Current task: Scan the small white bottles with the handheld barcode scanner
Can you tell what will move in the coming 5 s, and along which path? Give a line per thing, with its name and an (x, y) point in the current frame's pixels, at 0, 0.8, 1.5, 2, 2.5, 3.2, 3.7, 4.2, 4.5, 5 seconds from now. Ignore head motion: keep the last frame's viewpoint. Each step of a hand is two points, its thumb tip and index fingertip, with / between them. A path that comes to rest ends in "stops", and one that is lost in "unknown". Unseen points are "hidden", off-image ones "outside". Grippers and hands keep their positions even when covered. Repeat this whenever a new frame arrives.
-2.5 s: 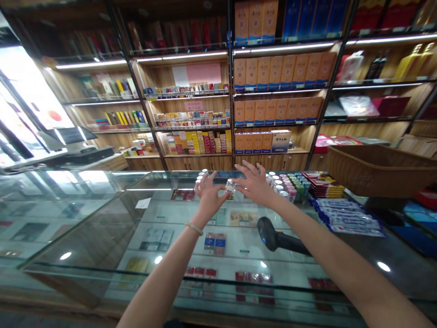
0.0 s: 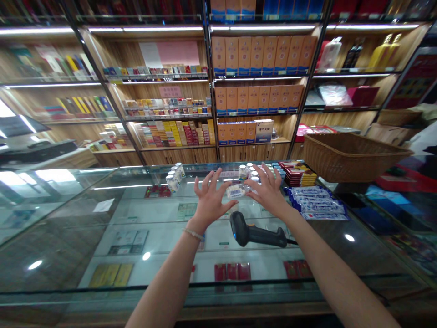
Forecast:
small white bottle: (236, 191) (235, 190) (230, 187) (229, 186) (230, 186) (228, 187) (230, 185) stops
black handheld barcode scanner: (250, 232) (250, 232) (252, 210) (250, 214) (252, 215) (246, 229) (248, 235) stops
left hand: (236, 200)/(231, 184) (232, 197)/(228, 186) (227, 194)/(223, 184) (226, 193)/(221, 183) (226, 194)/(222, 184) (226, 193)/(222, 184) (226, 193)/(222, 183) (228, 192)/(225, 183) (229, 192)/(225, 183) (225, 188)/(224, 180)
right hand: (247, 193)/(246, 184) (246, 246)/(244, 207) (257, 224)/(252, 211) (253, 230)/(250, 213) (255, 232)/(250, 211) (250, 239)/(250, 225) (250, 256)/(246, 228) (242, 179)/(244, 177) (241, 179)/(242, 182) (238, 179)/(237, 177)

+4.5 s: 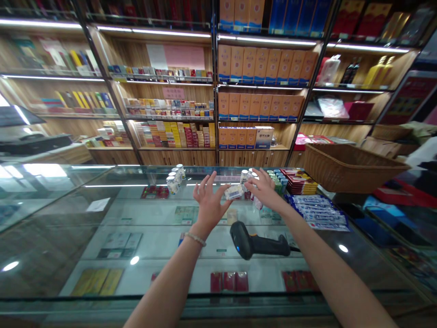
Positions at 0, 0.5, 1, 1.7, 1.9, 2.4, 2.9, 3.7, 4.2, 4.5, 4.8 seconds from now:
small white bottle: (236, 191) (237, 189) (234, 191) (238, 187) (241, 184) (243, 187) (243, 186) (245, 181) (245, 180) hidden hidden
left hand: (232, 197)/(229, 187) (228, 192)/(228, 185) (231, 195)/(229, 193) (236, 193)/(232, 194) (239, 189)/(235, 191) (241, 193)/(238, 194) (240, 194)/(238, 194) (241, 188)/(240, 189) (242, 188)/(238, 186) (239, 188)/(234, 172) (234, 186)/(230, 169)
right hand: (245, 184)/(245, 187) (243, 184)/(242, 182) (241, 186)/(238, 180) (243, 181)/(242, 180) (246, 178)/(245, 178) (244, 182)/(245, 184) (248, 177)/(245, 182) (248, 177)/(245, 177) (248, 175)/(246, 171) (246, 178)/(245, 169) (244, 177)/(244, 166)

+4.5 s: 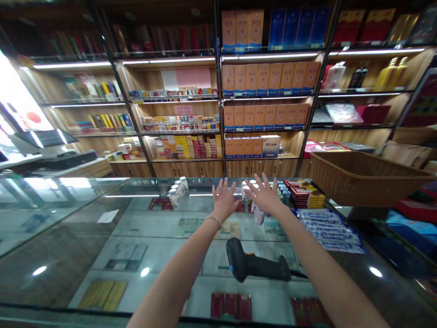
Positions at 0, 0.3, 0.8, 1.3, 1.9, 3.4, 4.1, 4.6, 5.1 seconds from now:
small white bottle: (174, 198) (174, 198) (174, 198) (174, 198) (174, 198) (176, 205) (202, 205) (226, 205) (238, 205)
left hand: (241, 200)/(235, 184) (235, 198)/(230, 181) (211, 198)/(205, 181) (185, 198)/(177, 185) (173, 203)/(163, 194) (178, 212)/(174, 210) (201, 212)/(198, 206) (223, 214)/(221, 204) (236, 216)/(233, 202)
right hand: (245, 190)/(246, 181) (243, 190)/(243, 178) (222, 195)/(221, 179) (202, 200)/(201, 185) (184, 205)/(183, 191) (178, 213)/(177, 201) (207, 206)/(205, 202) (232, 204)/(224, 196) (242, 196)/(242, 194)

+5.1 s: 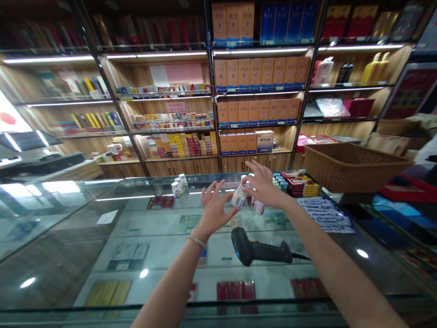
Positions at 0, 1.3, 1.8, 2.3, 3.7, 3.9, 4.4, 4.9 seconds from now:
small white bottle: (239, 197) (235, 198) (229, 194) stops
black handheld barcode scanner: (253, 250) (253, 250) (253, 250) (250, 249) (258, 231) (254, 240) (258, 245) (258, 245)
left hand: (238, 207)/(234, 195) (234, 205)/(228, 195) (226, 201)/(222, 193) stops
right hand: (244, 188)/(243, 186) (247, 193)/(248, 191) (249, 228)/(245, 204) (253, 266)/(250, 246) (267, 247)/(260, 236) (263, 251)/(256, 238) (256, 243)/(252, 208) (244, 196)/(239, 185)

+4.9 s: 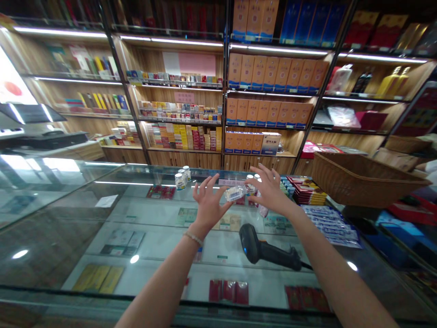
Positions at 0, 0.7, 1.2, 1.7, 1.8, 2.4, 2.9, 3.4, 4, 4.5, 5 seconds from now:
small white bottle: (236, 192) (239, 192) (240, 197) (239, 194) (240, 193) (250, 185) (251, 187) (251, 188) (252, 187) (251, 189) (250, 193)
left hand: (232, 200)/(227, 190) (232, 196)/(228, 186) (243, 208)/(233, 196) (237, 201)/(235, 197) (238, 201)/(235, 198) (247, 194)/(245, 192) (247, 199)/(246, 199) (246, 197)/(243, 191) (247, 195)/(245, 196) (246, 195)/(245, 194) (243, 193)/(240, 182)
right hand: (249, 195)/(246, 184) (248, 191)/(249, 188) (246, 187)/(252, 194) (246, 184)/(248, 181) (245, 186)/(246, 183) (254, 182)/(254, 183) (249, 193)/(251, 191) (249, 196)/(252, 187) (249, 193)/(253, 189) (249, 193)/(253, 187) (249, 193)/(251, 177)

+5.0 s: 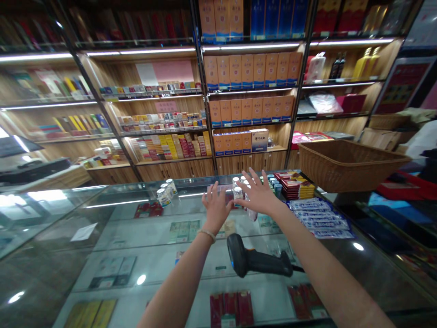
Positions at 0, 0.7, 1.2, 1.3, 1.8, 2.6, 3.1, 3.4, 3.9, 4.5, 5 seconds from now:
small white bottle: (163, 196) (163, 196) (163, 196) (163, 196) (163, 196) (163, 196) (163, 199) (161, 200) (162, 200) (179, 206) (194, 216)
left hand: (231, 201)/(227, 189) (213, 192)/(203, 175) (175, 199)/(163, 183) (168, 199)/(156, 184) (159, 204)/(154, 194) (168, 213)/(160, 203) (165, 210)/(162, 206) (162, 209)/(160, 207) (163, 208)/(163, 208) (177, 207)/(177, 207) (192, 215)/(191, 214)
right hand: (234, 201)/(236, 183) (223, 195)/(218, 175) (187, 203)/(182, 184) (183, 203)/(178, 184) (172, 204)/(171, 189) (173, 201)/(163, 192) (172, 203)/(164, 197) (172, 205)/(162, 199) (172, 203)/(164, 199) (187, 202)/(180, 199) (201, 210)/(193, 205)

